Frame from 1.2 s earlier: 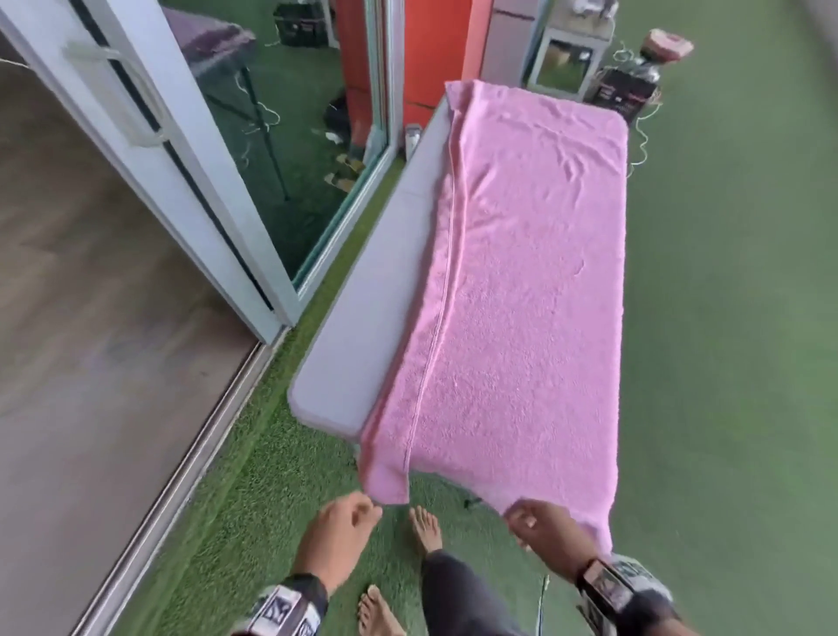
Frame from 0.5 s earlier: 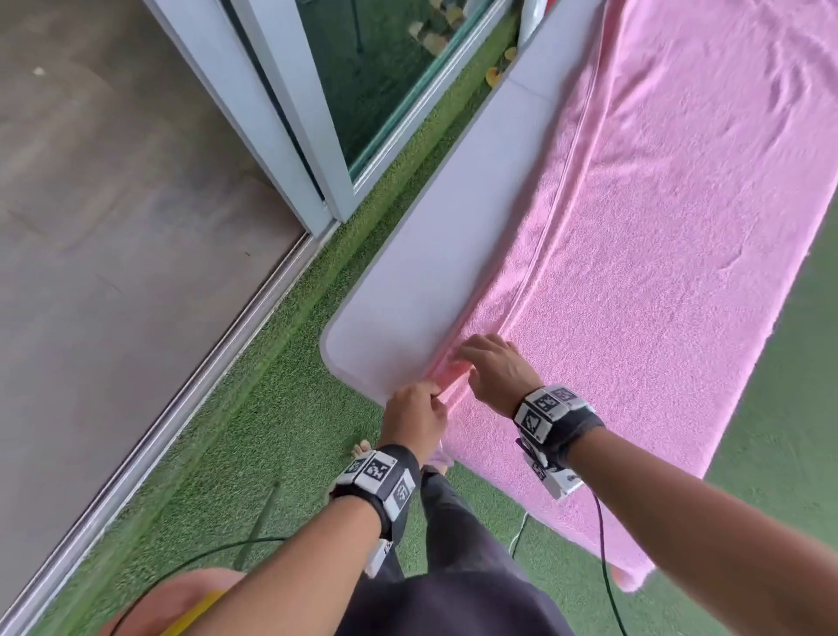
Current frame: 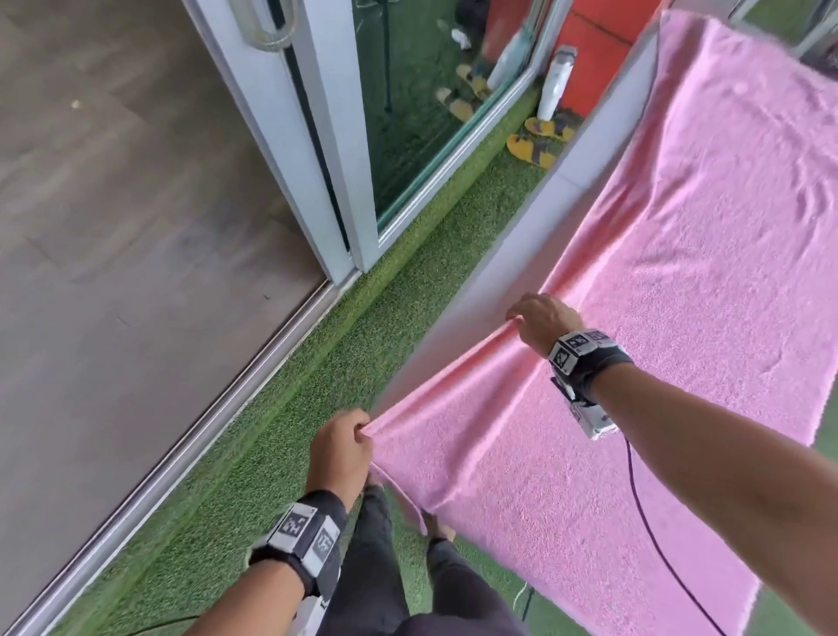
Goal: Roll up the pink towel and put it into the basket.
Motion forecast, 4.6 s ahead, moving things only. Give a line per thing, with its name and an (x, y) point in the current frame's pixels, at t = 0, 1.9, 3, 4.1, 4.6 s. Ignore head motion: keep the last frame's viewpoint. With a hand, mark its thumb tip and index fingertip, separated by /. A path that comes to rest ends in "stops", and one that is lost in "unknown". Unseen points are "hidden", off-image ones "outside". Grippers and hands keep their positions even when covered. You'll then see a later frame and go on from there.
pink towel: (681, 302) (660, 316) stops

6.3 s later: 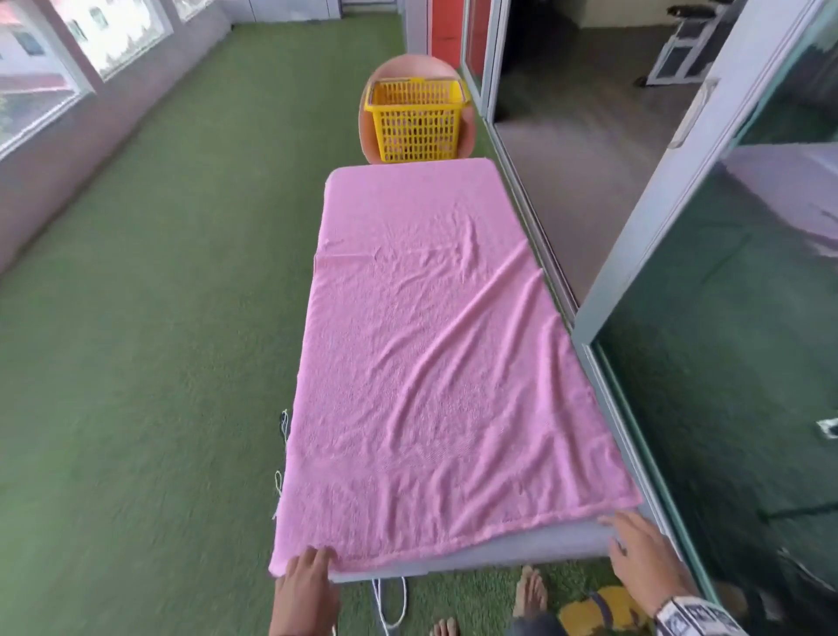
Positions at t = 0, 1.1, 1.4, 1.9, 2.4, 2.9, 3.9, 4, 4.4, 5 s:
pink towel: (432, 341) (443, 335) (443, 335) (442, 330) stops

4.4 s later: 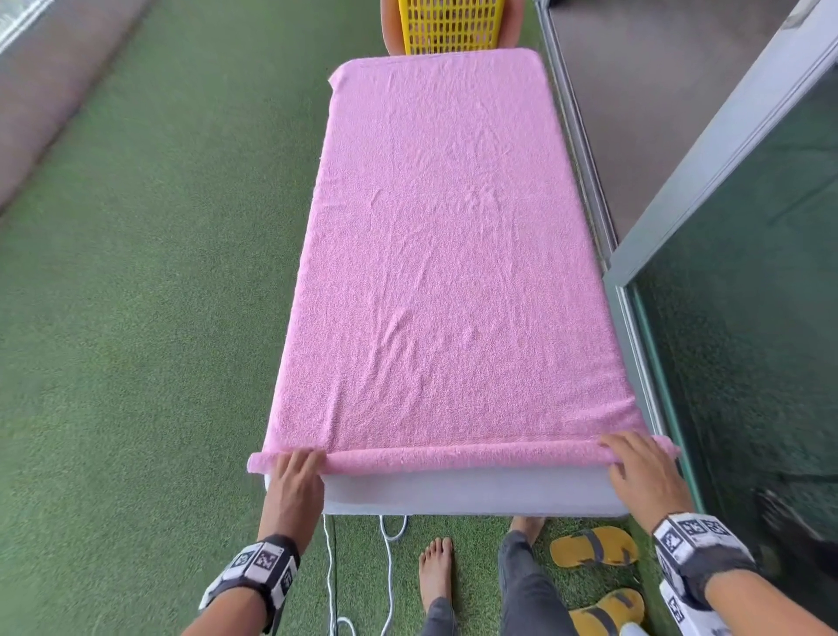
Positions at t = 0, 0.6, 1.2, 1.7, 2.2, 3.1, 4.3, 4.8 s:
pink towel: (452, 256) (451, 254) (451, 250) (446, 257) (448, 275) (448, 264) (445, 295) (455, 283)
left hand: (311, 487)/(323, 466) (315, 478)/(325, 460) (310, 465)/(329, 442) (326, 464)/(333, 476) (311, 497)/(327, 481) (335, 496)/(338, 462) (328, 476)/(337, 457) (344, 462)/(354, 446)
right hand: (615, 473)/(598, 450) (611, 493)/(600, 470) (603, 459)/(592, 449) (603, 488)/(593, 476) (592, 498)/(593, 492) (597, 507)/(586, 472) (598, 472)/(586, 446) (595, 467)/(586, 441)

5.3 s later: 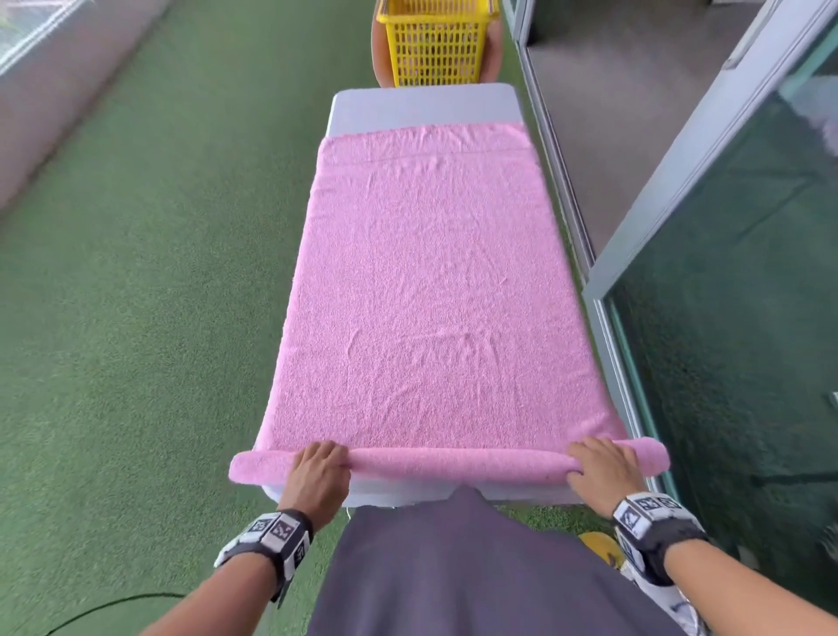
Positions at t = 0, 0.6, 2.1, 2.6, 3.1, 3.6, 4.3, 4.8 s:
pink towel: (435, 302) (434, 298) (437, 319) (436, 319) (439, 326) (436, 318) stops
left hand: (344, 461)/(352, 455) (331, 453)/(330, 419) (345, 484)/(334, 442) (342, 494)/(333, 445) (336, 490)/(332, 449) (314, 441)/(321, 411) (340, 475)/(336, 426) (330, 446)/(336, 402)
right hand: (570, 466)/(558, 450) (557, 447)/(554, 419) (560, 462)/(557, 414) (544, 451)/(542, 409) (549, 468)/(541, 427) (552, 431)/(537, 410) (535, 457)/(523, 411) (539, 425)/(522, 386)

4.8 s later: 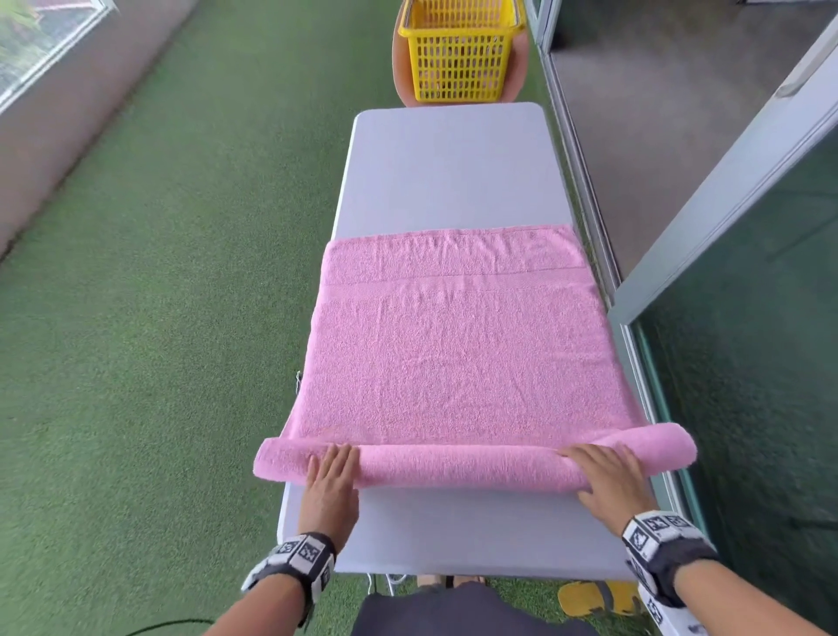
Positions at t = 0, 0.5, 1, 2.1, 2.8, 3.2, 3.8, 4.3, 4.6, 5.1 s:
pink towel: (465, 367) (473, 404) (472, 409) (470, 419) (469, 457) (469, 451) (466, 422) (468, 388) (467, 392) (474, 462)
left hand: (351, 506)/(357, 457) (367, 497)/(371, 497) (357, 486)/(356, 464) (380, 497)/(361, 444) (376, 490)/(365, 481) (371, 491)/(369, 461) (374, 417)/(373, 405) (355, 401)/(339, 392) (413, 445)/(396, 451) (468, 535)/(466, 518)
right hand: (574, 495)/(555, 449) (596, 493)/(577, 480) (592, 474)/(577, 441) (573, 492)/(575, 434) (569, 499)/(559, 462) (569, 492)/(559, 449) (554, 431)/(545, 415) (564, 412)/(585, 391) (515, 456)/(541, 451) (460, 497)/(535, 460)

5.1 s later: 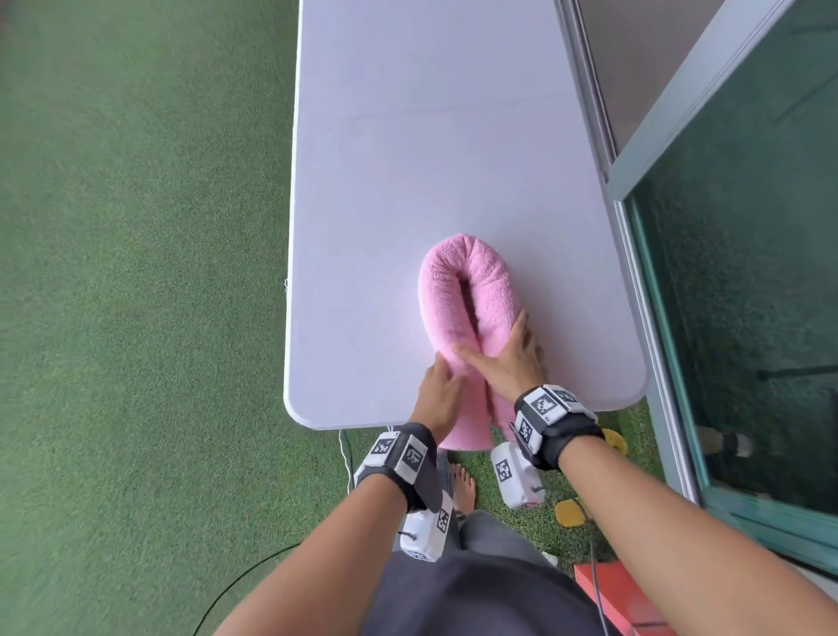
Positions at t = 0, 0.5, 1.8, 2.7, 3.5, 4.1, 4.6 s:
pink towel: (469, 315) (443, 315) hidden hidden hidden hidden outside
left hand: (466, 378)/(464, 367) (308, 516)/(331, 492) unknown
right hand: (457, 346)/(529, 310) (436, 346)/(480, 285) unknown

